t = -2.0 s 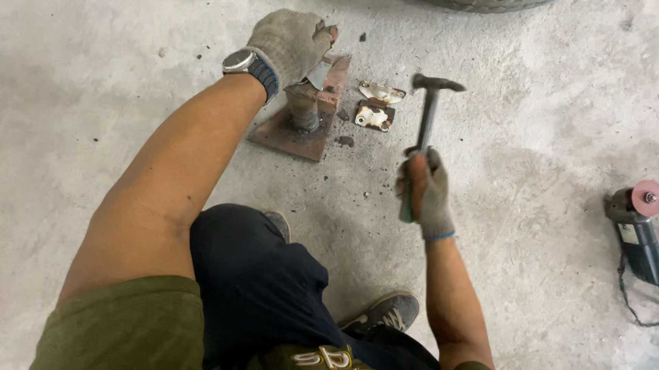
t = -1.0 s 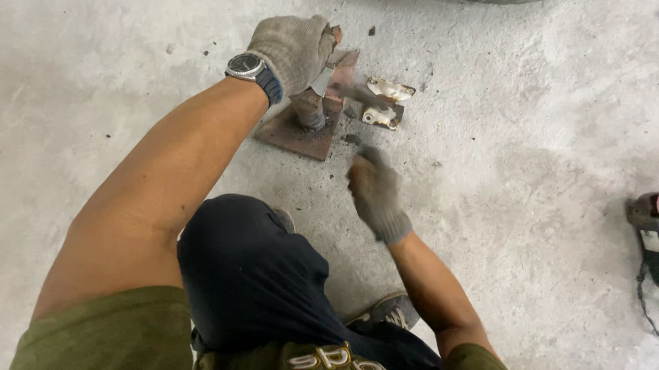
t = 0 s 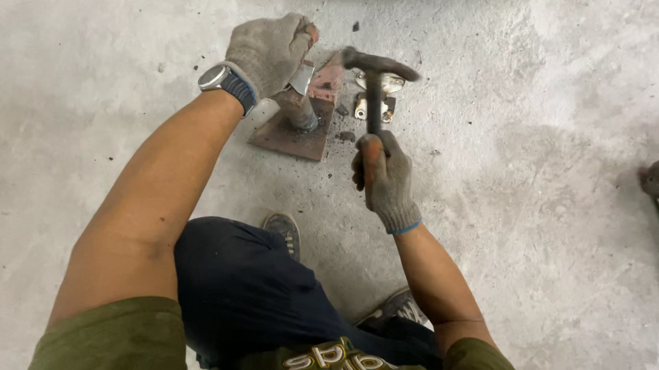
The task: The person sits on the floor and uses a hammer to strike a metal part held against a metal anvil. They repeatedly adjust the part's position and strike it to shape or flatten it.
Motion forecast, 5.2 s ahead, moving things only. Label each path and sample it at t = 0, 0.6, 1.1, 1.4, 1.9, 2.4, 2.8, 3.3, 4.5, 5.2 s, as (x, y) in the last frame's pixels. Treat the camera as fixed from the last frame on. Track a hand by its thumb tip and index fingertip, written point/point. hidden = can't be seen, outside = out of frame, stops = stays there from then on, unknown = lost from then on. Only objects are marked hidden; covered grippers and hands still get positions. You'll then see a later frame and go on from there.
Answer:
hammer with green grip: (374, 111) (418, 110) (383, 115) (399, 98) (376, 115) (369, 126) (376, 133) (355, 147) (346, 147) (415, 119)
small grey sheet metal piece: (301, 79) (298, 81) (295, 81) (303, 82) (314, 91) (303, 77) (309, 86) (303, 82) (301, 94) (298, 87)
left hand: (310, 37)/(300, 34) (302, 41)/outside (295, 32)/(286, 9) (295, 20)/(288, 23) (310, 37)/(284, 21) (306, 34)/(290, 37) (300, 35)/(281, 27) (298, 30)/(282, 27) (303, 37)/(290, 27) (298, 34)/(288, 28)
right hand: (370, 141)/(360, 152) (393, 151)/(374, 143) (375, 140)/(360, 154) (373, 127)/(367, 139) (362, 150)/(363, 155) (358, 163)/(355, 169) (361, 166)/(361, 168) (342, 171)/(341, 179) (338, 160)/(337, 169) (385, 152)/(372, 152)

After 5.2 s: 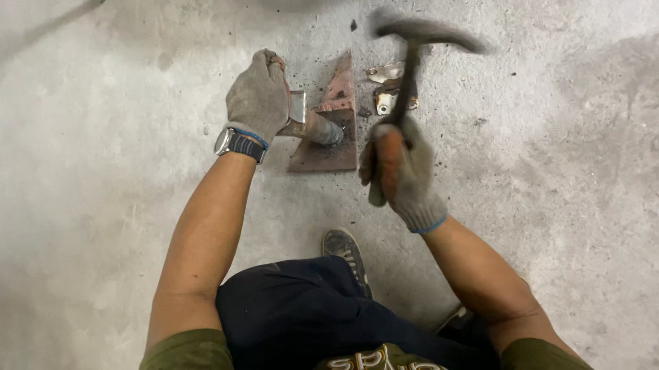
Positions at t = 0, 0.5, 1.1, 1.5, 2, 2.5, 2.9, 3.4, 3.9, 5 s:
hammer with green grip: (404, 90) (404, 91) (335, 56) (332, 55) (358, 118) (358, 133) (373, 121) (381, 115) (342, 125) (382, 99)
small grey sheet metal piece: (297, 107) (294, 103) (299, 87) (303, 91) (306, 92) (300, 104) (302, 100) stops
left hand: (277, 63)/(270, 61) (273, 57)/(266, 56) (290, 43)/(279, 39) (294, 47)/(279, 49) (281, 41)/(273, 60) (286, 43)/(271, 58) (283, 50)/(275, 60) (283, 53)/(273, 66) (282, 52)/(272, 60) (281, 52)/(273, 67)
right hand: (384, 135)/(376, 139) (380, 133)/(377, 141) (305, 90)/(321, 93) (302, 91)/(320, 94) (353, 140)/(363, 141) (343, 147)/(352, 151) (357, 147)/(358, 146) (346, 141)/(350, 147) (346, 149)/(356, 150) (363, 139)/(370, 141)

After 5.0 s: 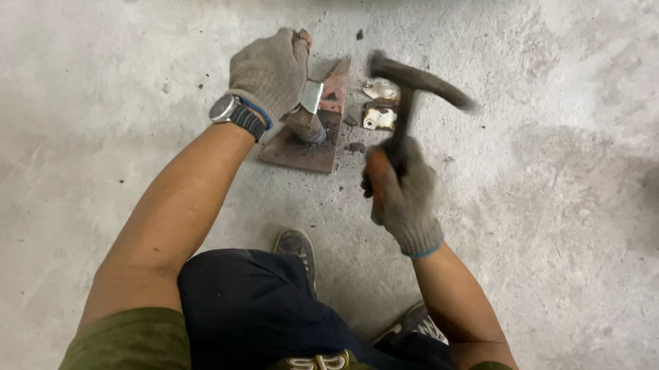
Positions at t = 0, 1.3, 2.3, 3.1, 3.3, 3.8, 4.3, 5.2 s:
hammer with green grip: (402, 121) (436, 168) (353, 127) (369, 149) (372, 133) (386, 152) (332, 154) (361, 190)
small grey sheet metal piece: (310, 97) (310, 95) (304, 97) (302, 88) (297, 89) (299, 96) (293, 100) (401, 57)
rusty white hinge: (380, 105) (380, 105) (380, 105) (380, 105) (380, 105) (380, 105) (380, 105) (395, 97)
left hand: (302, 39)/(286, 51) (301, 45)/(288, 46) (297, 45)/(282, 45) (291, 43)/(281, 35) (292, 39)/(285, 38) (296, 45)/(288, 44) (293, 40)/(289, 42) (374, 86)/(387, 57)
right hand: (374, 154)/(376, 157) (360, 159)/(363, 168) (342, 143)/(347, 146) (338, 168)/(341, 172) (345, 161)/(346, 164) (348, 160)/(348, 160) (330, 177)/(336, 183) (393, 102)/(408, 104)

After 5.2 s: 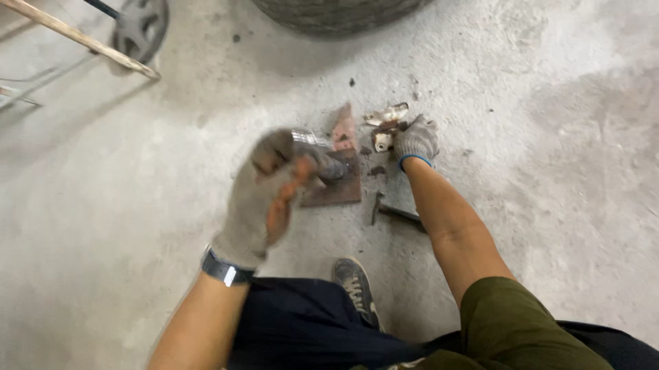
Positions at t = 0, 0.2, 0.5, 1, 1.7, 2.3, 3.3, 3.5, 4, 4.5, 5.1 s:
small grey sheet metal piece: (311, 140) (326, 162) (331, 169) (372, 183) (325, 148) (308, 143) (326, 167) (326, 168) (335, 171) (344, 174) (316, 157)
rusty white hinge: (386, 127) (379, 124) (376, 145) (406, 159) (367, 165) (383, 126) (333, 185) (336, 184) (338, 160) (344, 161) (342, 147)
left hand: (295, 174)/(301, 144) (310, 180)/(314, 155) (315, 190)/(321, 163) (345, 200)/(355, 175) (301, 170)/(310, 149) (298, 153)/(293, 131) (314, 173)/(316, 157) (314, 175)/(316, 156) (305, 179)/(318, 160) (306, 190)/(325, 168) (275, 155)/(274, 130)
right hand: (392, 130)/(409, 124) (385, 126)/(393, 128) (386, 147)/(380, 150) (432, 178)/(421, 148) (425, 152)/(377, 140) (381, 152)/(357, 106) (338, 202)/(320, 169) (336, 204)/(321, 171) (340, 191)/(333, 150) (345, 186)/(339, 147) (343, 179)/(341, 130)

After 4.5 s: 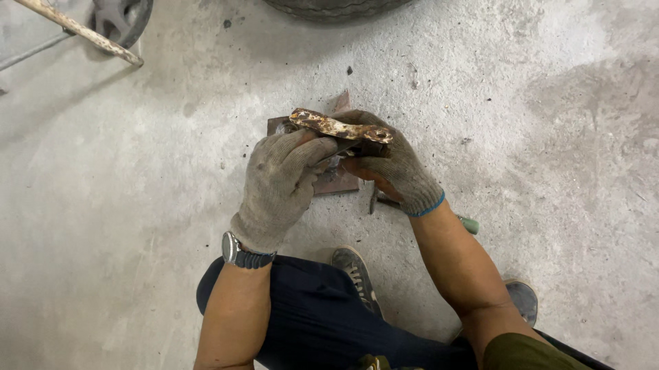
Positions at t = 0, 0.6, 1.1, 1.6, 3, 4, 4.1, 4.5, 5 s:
small grey sheet metal piece: (345, 147) (317, 131) (352, 141) (393, 152) (323, 178) (367, 143) (370, 141) (373, 138) (359, 151)
rusty white hinge: (345, 132) (340, 115) (362, 137) (375, 149) (340, 156) (378, 136) (379, 129) (370, 128) (350, 123)
left hand: (307, 164)/(326, 141) (276, 129)/(274, 103) (298, 148)/(310, 112) (333, 168)/(337, 136) (294, 154)/(305, 120) (356, 150)/(352, 131) (354, 151)/(354, 136) (358, 150)/(354, 138) (350, 142)/(334, 127)
right hand: (346, 161)/(339, 122) (344, 152)/(341, 103) (390, 158)/(344, 125) (412, 167)/(365, 132) (349, 186)/(333, 139) (412, 94)/(399, 111) (410, 97)/(397, 113) (403, 94)/(369, 107) (381, 113)/(355, 99)

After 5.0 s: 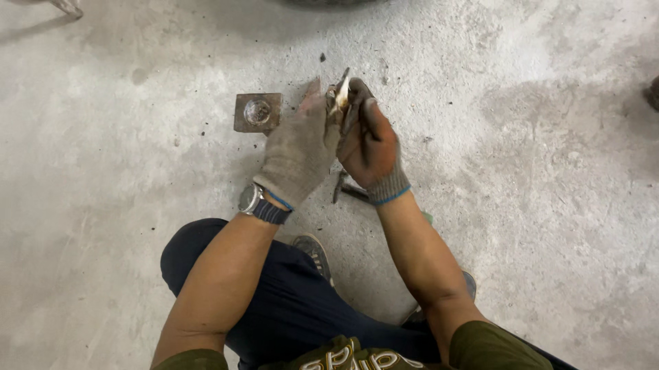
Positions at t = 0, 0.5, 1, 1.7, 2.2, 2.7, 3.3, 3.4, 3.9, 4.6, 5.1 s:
small grey sheet metal piece: (348, 135) (333, 146) (338, 137) (346, 125) (332, 124) hidden hidden hidden hidden (355, 114) (368, 113)
rusty white hinge: (341, 106) (341, 114) (345, 117) (348, 94) (338, 96) (336, 101) (348, 101) (345, 99) (361, 95) (369, 88) (367, 87)
left hand: (339, 124)/(323, 110) (321, 138)/(329, 106) (322, 147)/(329, 107) (308, 109)/(305, 66) (292, 97)/(292, 55) (290, 87)/(290, 41) (312, 134)/(328, 113) (307, 136)/(327, 118) (338, 131)/(352, 121) (335, 118)/(343, 100) (332, 118)/(354, 101)
right hand: (373, 99)/(348, 83) (388, 112)/(356, 86) (345, 142)/(359, 85) (383, 112)/(382, 71) (391, 112)/(362, 71) (374, 114)/(340, 80) (382, 113)/(349, 82) (380, 117)/(354, 83) (412, 111)/(377, 85) (427, 74)/(359, 68) (428, 89)/(365, 78)

